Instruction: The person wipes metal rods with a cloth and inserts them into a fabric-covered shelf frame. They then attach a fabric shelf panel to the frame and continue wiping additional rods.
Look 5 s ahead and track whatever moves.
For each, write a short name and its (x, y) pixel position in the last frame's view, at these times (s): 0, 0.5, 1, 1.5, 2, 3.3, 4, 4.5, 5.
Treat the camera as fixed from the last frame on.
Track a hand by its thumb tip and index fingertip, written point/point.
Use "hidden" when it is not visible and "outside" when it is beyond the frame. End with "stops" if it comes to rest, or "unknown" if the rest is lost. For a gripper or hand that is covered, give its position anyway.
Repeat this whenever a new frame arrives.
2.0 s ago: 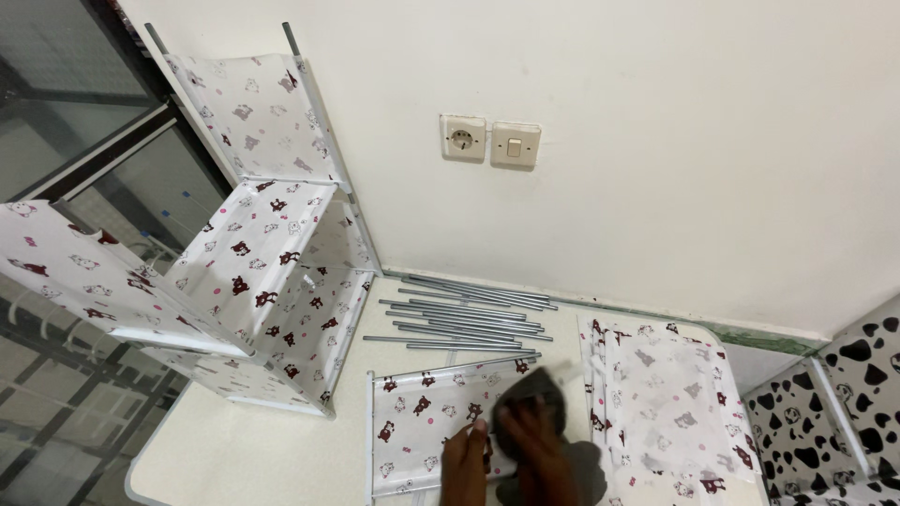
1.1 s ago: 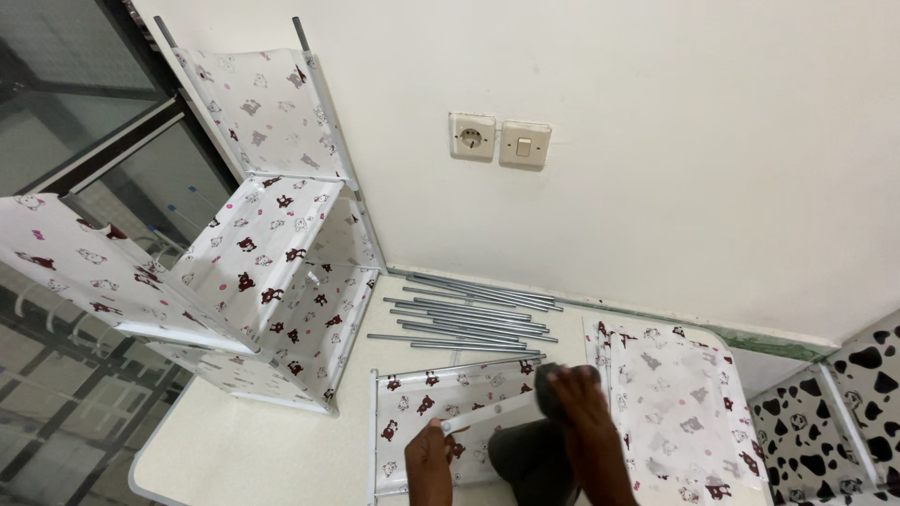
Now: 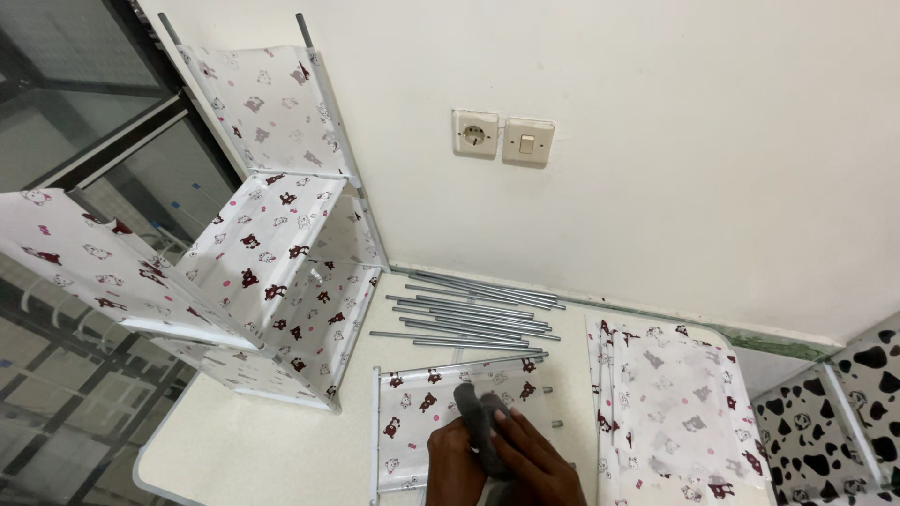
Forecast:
dark grey wiping cloth: (485, 433) (506, 426) (542, 436) (567, 444) (559, 477) outside stops
white plastic connector bar: (462, 420) (472, 421) (482, 422) (477, 398) (497, 453) (614, 411) (607, 397) (613, 399) (622, 409)
bear-print fabric shelf panel with rods: (454, 424) (454, 424) (454, 424) (454, 424) (454, 424) (437, 405) (465, 408) (469, 406) (472, 406)
left hand: (490, 432)/(494, 421) (513, 453)/(485, 390) (470, 427)/(463, 410) (408, 405)/(409, 398) (431, 460)/(432, 444) (336, 414)/(338, 416) (341, 410)/(344, 413) (343, 406)/(344, 406) (342, 403)/(349, 399)
right hand: (518, 454)/(500, 423) (531, 454)/(507, 407) (538, 440)/(515, 398) (591, 431)/(586, 404) (597, 448)/(595, 443) (615, 392)/(606, 385) (610, 371)/(590, 363) (613, 377)/(600, 365) (618, 383)/(603, 372)

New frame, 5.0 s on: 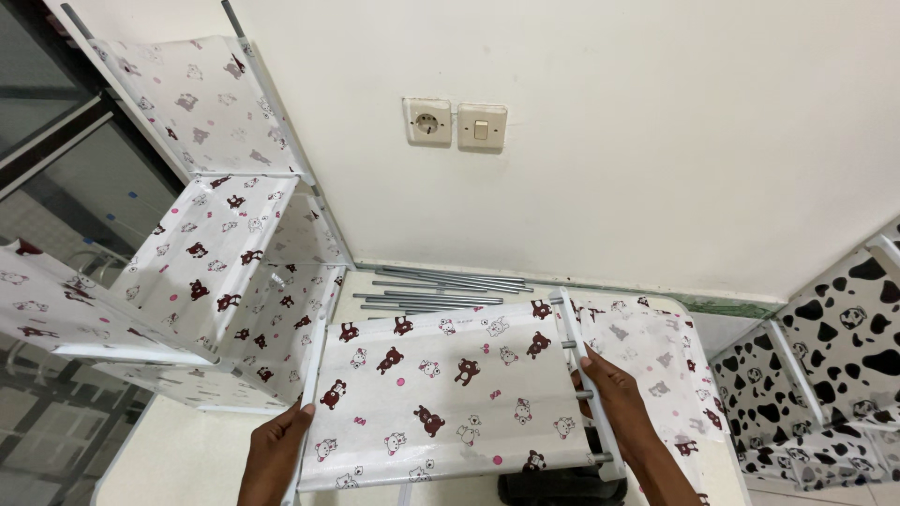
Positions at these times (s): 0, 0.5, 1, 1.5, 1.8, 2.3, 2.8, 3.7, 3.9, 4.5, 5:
white plastic connector bar: (589, 382) (587, 384) (587, 388) (586, 394) (589, 392) (603, 394) (601, 394) (600, 400) (599, 399) (598, 396) (609, 409)
bear-print fabric shelf panel with rods: (443, 398) (443, 391) (442, 390) (443, 392) (444, 391) (458, 401) (457, 405) (456, 405) (457, 405) (455, 408) (460, 417)
left hand: (310, 407)/(318, 402) (310, 401)/(308, 390) (311, 395)/(305, 384) (309, 395)/(301, 379) (313, 395)/(305, 380) (323, 408)/(323, 400) (320, 414)/(319, 399) (318, 419)/(317, 401) (318, 417)/(317, 401) (320, 423)/(321, 415) (326, 425)/(326, 418)
right hand: (585, 358)/(570, 348) (582, 360)/(566, 351) (581, 367)/(571, 356) (580, 369)/(572, 358) (584, 368)/(576, 360) (601, 374)/(597, 356) (601, 377)/(595, 359) (598, 379)/(590, 368) (598, 380)/(588, 368) (598, 378)/(589, 363) (607, 344)/(594, 360)

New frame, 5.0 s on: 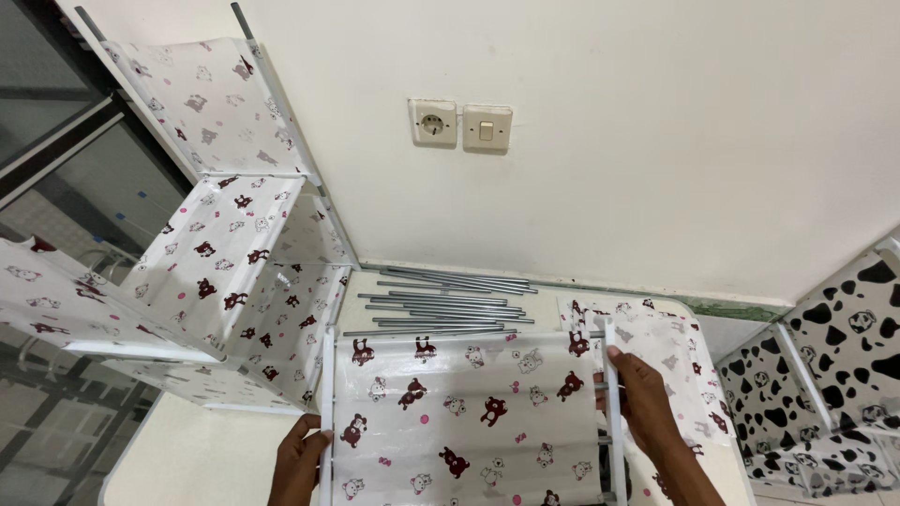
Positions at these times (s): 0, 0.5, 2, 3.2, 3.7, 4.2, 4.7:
white plastic connector bar: (615, 415) (619, 422) (638, 388) outside outside outside outside
bear-print fabric shelf panel with rods: (465, 422) (473, 433) (483, 398) (140, 92) outside outside outside
left hand: (331, 428)/(331, 421) (338, 418)/(348, 410) (328, 371)/(324, 349) outside outside outside outside
right hand: (613, 349)/(600, 365) (605, 343)/(596, 359) (629, 365)/(617, 335) (185, 372)/(168, 272) outside outside/(17, 85) (18, 95)/(48, 84)

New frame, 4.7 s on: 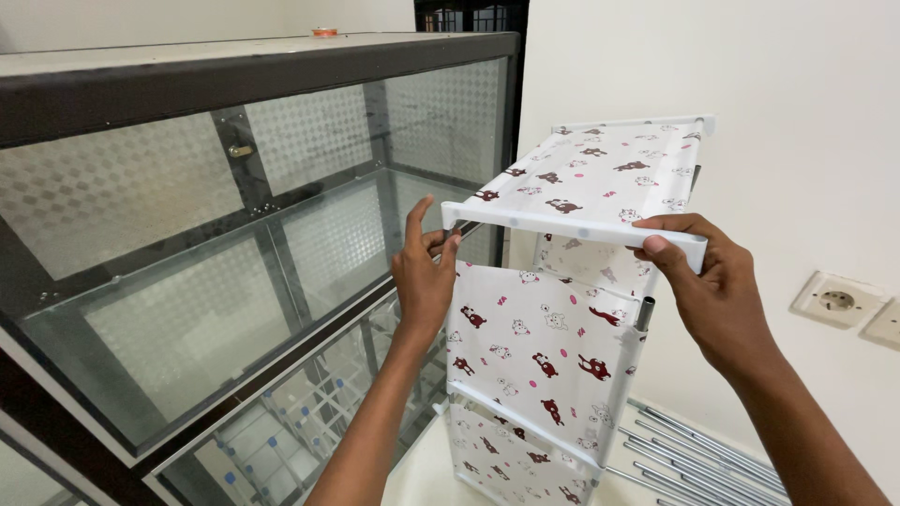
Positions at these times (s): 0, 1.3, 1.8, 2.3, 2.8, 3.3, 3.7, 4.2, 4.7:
white plastic connector bar: (631, 124) (625, 137) (630, 156) (638, 157) (646, 155) (646, 151) (640, 160) (651, 177) (697, 168)
bear-print fabric shelf panel with rods: (598, 171) (595, 185) (594, 199) (590, 202) (597, 201) (593, 199) (589, 210) (535, 224) (527, 240)
bear-print fabric shelf rack frame: (543, 351) (543, 351) (543, 351) (543, 351) (543, 351) (543, 351) (543, 351) (558, 373) (605, 397)
left hand: (458, 240)/(429, 199) (460, 242)/(453, 200) (464, 243)/(453, 208) (657, 323)/(645, 320) (658, 318)/(651, 319) (657, 318)/(648, 317) (663, 326)/(646, 322) (534, 354)/(541, 346) (369, 397)/(376, 375)
right hand: (648, 237)/(638, 228) (650, 253)/(643, 246) (662, 264)/(630, 266) (654, 273)/(635, 244) (650, 277)/(630, 246) (653, 285)/(629, 259) (684, 284)/(675, 235) (673, 232)/(673, 224) (719, 251)/(714, 245)

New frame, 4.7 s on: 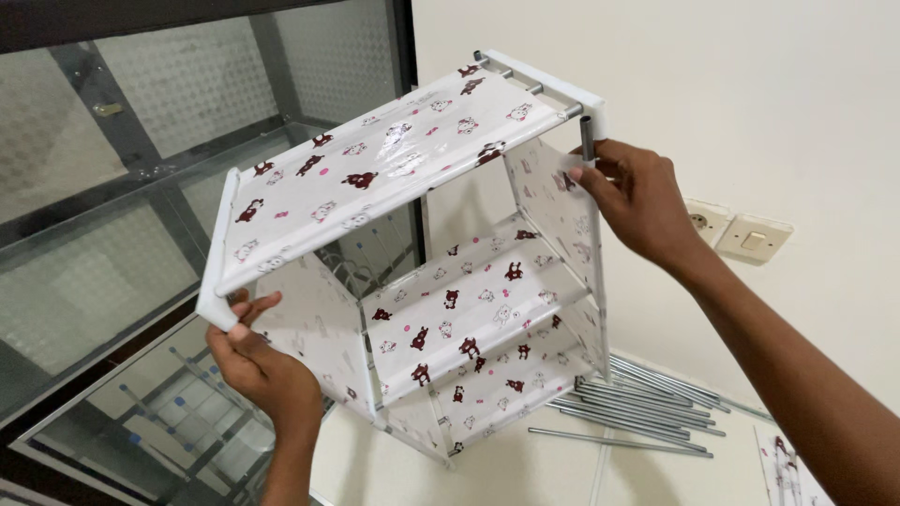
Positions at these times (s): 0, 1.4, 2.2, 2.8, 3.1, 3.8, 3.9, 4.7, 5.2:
white plastic connector bar: (543, 80) (652, 260) (629, 239) (628, 233) (627, 234) (630, 234) (630, 230) (628, 224) (626, 224)
bear-print fabric shelf panel with rods: (387, 162) (480, 207) (453, 206) (447, 205) (449, 205) (449, 203) (450, 198) (444, 195) (443, 195)
bear-print fabric shelf rack frame: (464, 309) (422, 348) stops
left hand: (230, 323)/(246, 303) (583, 352)/(570, 327) (569, 358)/(580, 357) (576, 359)/(587, 359) (574, 358)/(585, 368) (586, 363)/(591, 377) (586, 363)/(593, 373) (582, 353)/(588, 363) (580, 350)/(591, 352)
right hand: (576, 167)/(579, 163) (599, 350)/(583, 312) (578, 338)/(557, 304) (578, 346)/(561, 308) (580, 341)/(566, 309) (592, 327)/(576, 298) (596, 318)/(577, 293) (577, 332)/(566, 294) (576, 329)/(569, 297)

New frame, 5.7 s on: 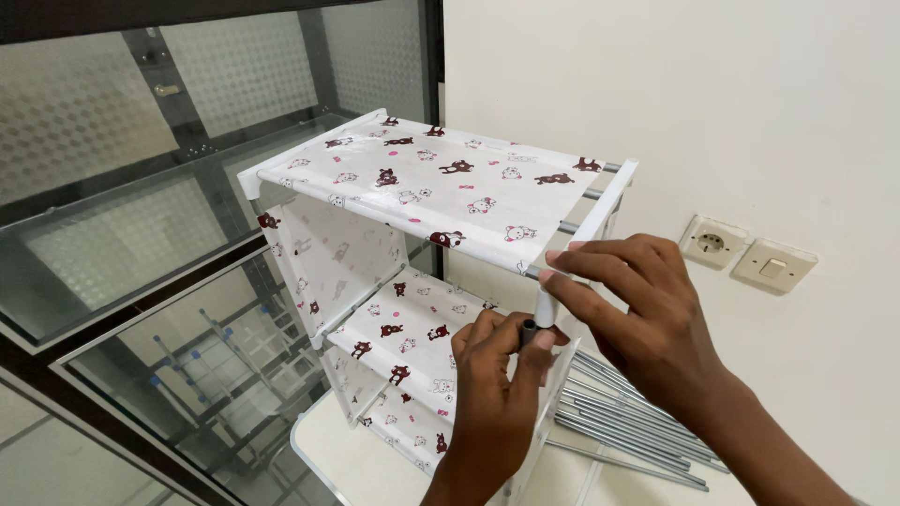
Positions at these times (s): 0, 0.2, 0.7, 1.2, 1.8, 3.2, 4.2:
white plastic connector bar: (595, 221) (594, 218) (599, 219) (600, 223) (607, 230) (553, 236) (571, 229)
bear-print fabric shelf panel with rods: (436, 181) (435, 178) (440, 179) (443, 182) (459, 176) (414, 170) (419, 168)
left hand: (548, 334)/(564, 344) (557, 337)/(571, 340) (560, 337)/(574, 348) (567, 339)/(575, 347) (550, 292)/(504, 260) (634, 159)/(619, 148) (636, 155)/(635, 132)
right hand: (561, 304)/(545, 274) (551, 327)/(537, 279) (549, 330)/(539, 287) (558, 327)/(540, 284) (661, 223)/(685, 187) (617, 190)/(619, 189) (619, 189)/(622, 187)

